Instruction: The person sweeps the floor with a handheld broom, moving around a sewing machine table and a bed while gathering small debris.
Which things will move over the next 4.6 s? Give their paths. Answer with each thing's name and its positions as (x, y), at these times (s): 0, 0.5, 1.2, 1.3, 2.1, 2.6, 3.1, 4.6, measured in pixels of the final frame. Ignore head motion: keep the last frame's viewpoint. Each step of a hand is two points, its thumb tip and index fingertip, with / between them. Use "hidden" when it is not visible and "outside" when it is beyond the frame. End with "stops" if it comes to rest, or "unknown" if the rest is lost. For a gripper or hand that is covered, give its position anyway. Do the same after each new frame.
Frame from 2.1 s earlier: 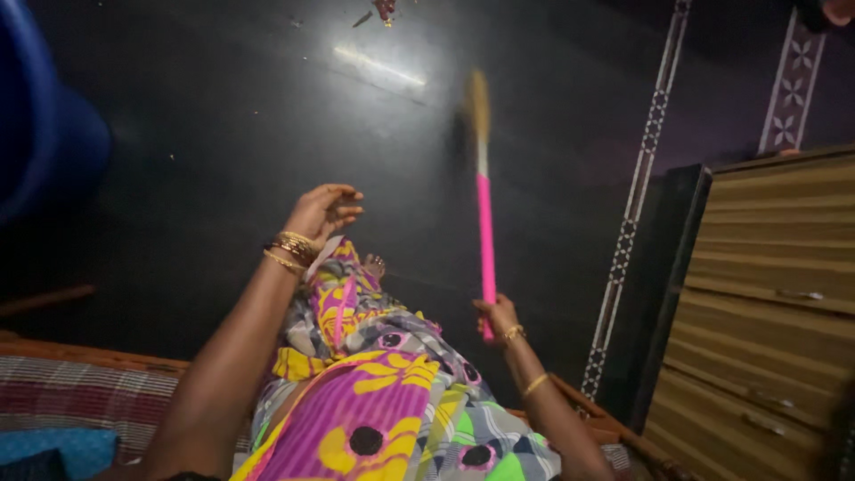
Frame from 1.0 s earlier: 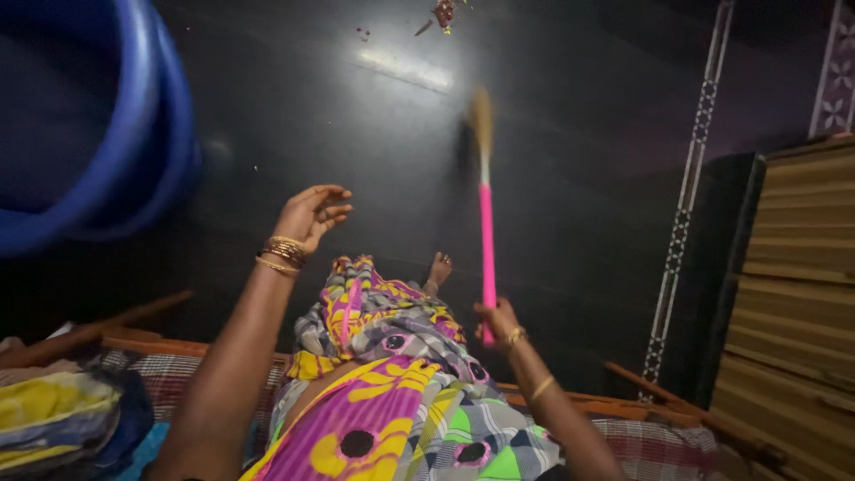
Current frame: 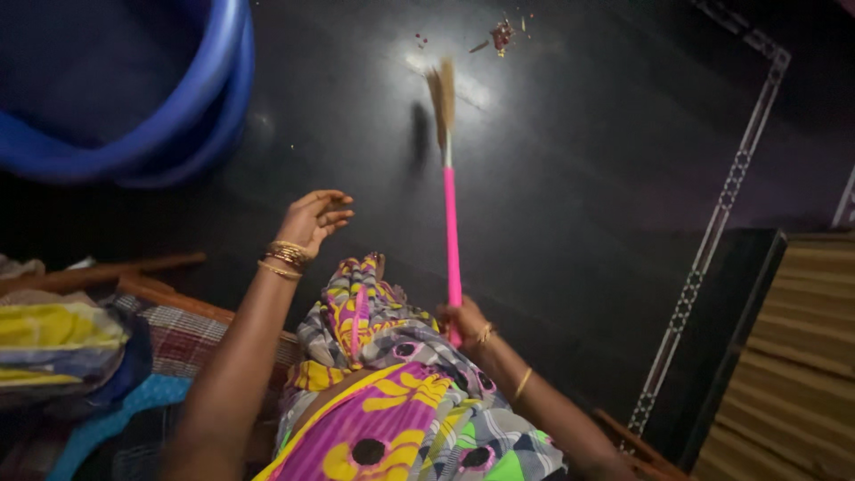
grass broom with pink handle: (450, 198) (387, 219) (316, 247) (329, 217) (303, 183) (357, 148) (462, 194) (473, 184)
left hand: (328, 196)/(338, 195) (313, 229)/(324, 220) (266, 220)/(275, 217) (240, 214)/(250, 210) (168, 155)/(178, 153) (249, 146)/(258, 145) (354, 149)/(363, 150) (402, 147)/(408, 152)
right hand: (439, 304)/(447, 302) (422, 306)/(429, 322) (414, 274)/(419, 268) (415, 266)/(423, 264) (407, 205)/(418, 205) (412, 242)/(419, 244) (536, 264)/(541, 261) (439, 290)/(444, 284)

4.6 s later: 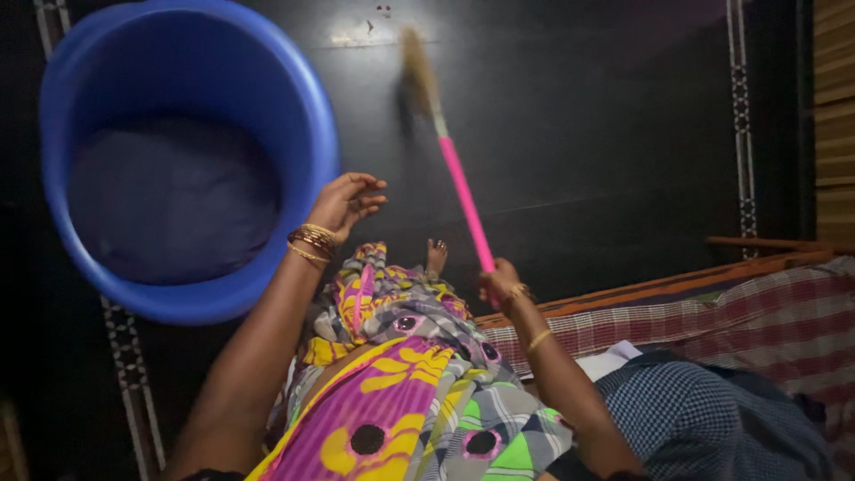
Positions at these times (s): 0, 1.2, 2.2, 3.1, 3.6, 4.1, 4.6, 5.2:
grass broom with pink handle: (454, 167) (517, 152) (484, 150) (527, 119) (430, 90) (580, 58) (425, 63) (531, 71)
left hand: (361, 180)/(369, 181) (348, 156)/(358, 156) (342, 128)/(352, 128) (349, 80)/(362, 80) (363, 55)/(375, 55) (346, 55)/(358, 56) (336, 70)/(348, 72) (326, 75)/(336, 74)
right hand: (479, 279)/(482, 271) (493, 229)/(501, 230) (472, 219)/(478, 219) (525, 193)/(529, 194) (483, 165)/(485, 165) (576, 132)/(578, 137) (466, 146)/(467, 145) (530, 141)/(533, 142)

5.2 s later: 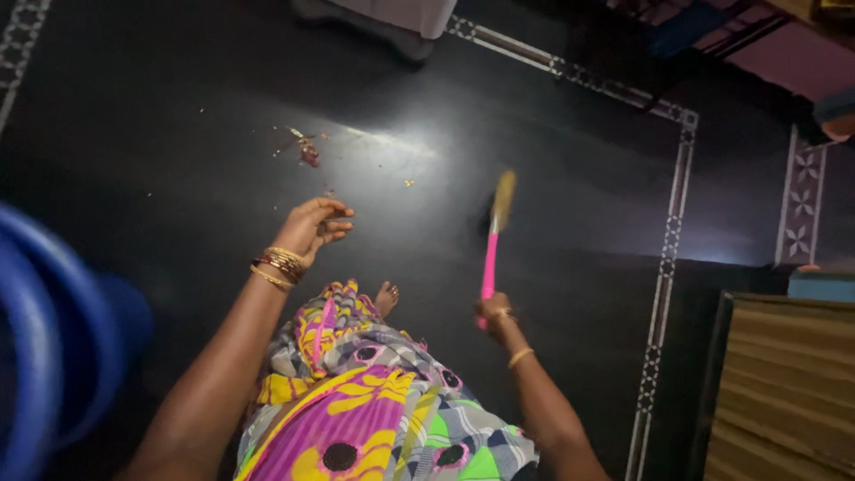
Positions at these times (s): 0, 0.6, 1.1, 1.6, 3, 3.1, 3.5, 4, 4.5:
grass broom with pink handle: (492, 249) (378, 190) (341, 249) (337, 185) (339, 247) (332, 222) (466, 196) (427, 231) (474, 187)
left hand: (331, 204)/(340, 206) (275, 211)/(284, 211) (204, 245)/(214, 240) (188, 264)/(198, 258) (251, 236)/(262, 234) (262, 231)/(272, 229) (287, 213)/(298, 213) (324, 195)/(332, 193) (341, 130)/(351, 129)
right hand: (475, 302)/(478, 303) (411, 269)/(412, 260) (320, 286)/(326, 284) (370, 262)/(376, 262) (343, 289)/(352, 288) (359, 270)/(366, 272) (471, 289)/(478, 284) (402, 294)/(408, 294) (489, 273)/(491, 265)

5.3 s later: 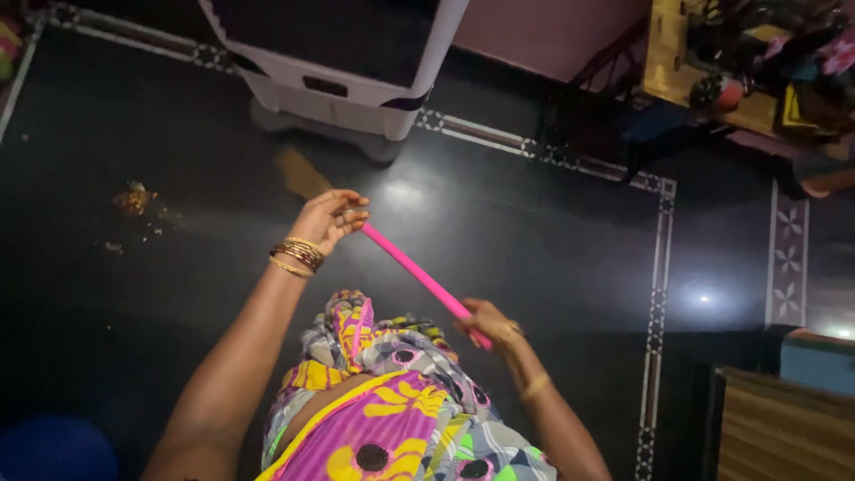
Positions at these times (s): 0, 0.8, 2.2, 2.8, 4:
grass broom with pink handle: (383, 243) (464, 187) (477, 128) (498, 167) (380, 254)
left hand: (342, 199)/(351, 198) (403, 135)/(413, 135) (345, 128)/(354, 127) (310, 134)/(320, 132) (242, 152)/(252, 149)
right hand: (459, 324)/(455, 310) (486, 250)/(485, 248) (482, 184)/(486, 187) (557, 226)/(553, 220) (465, 330)/(461, 313)

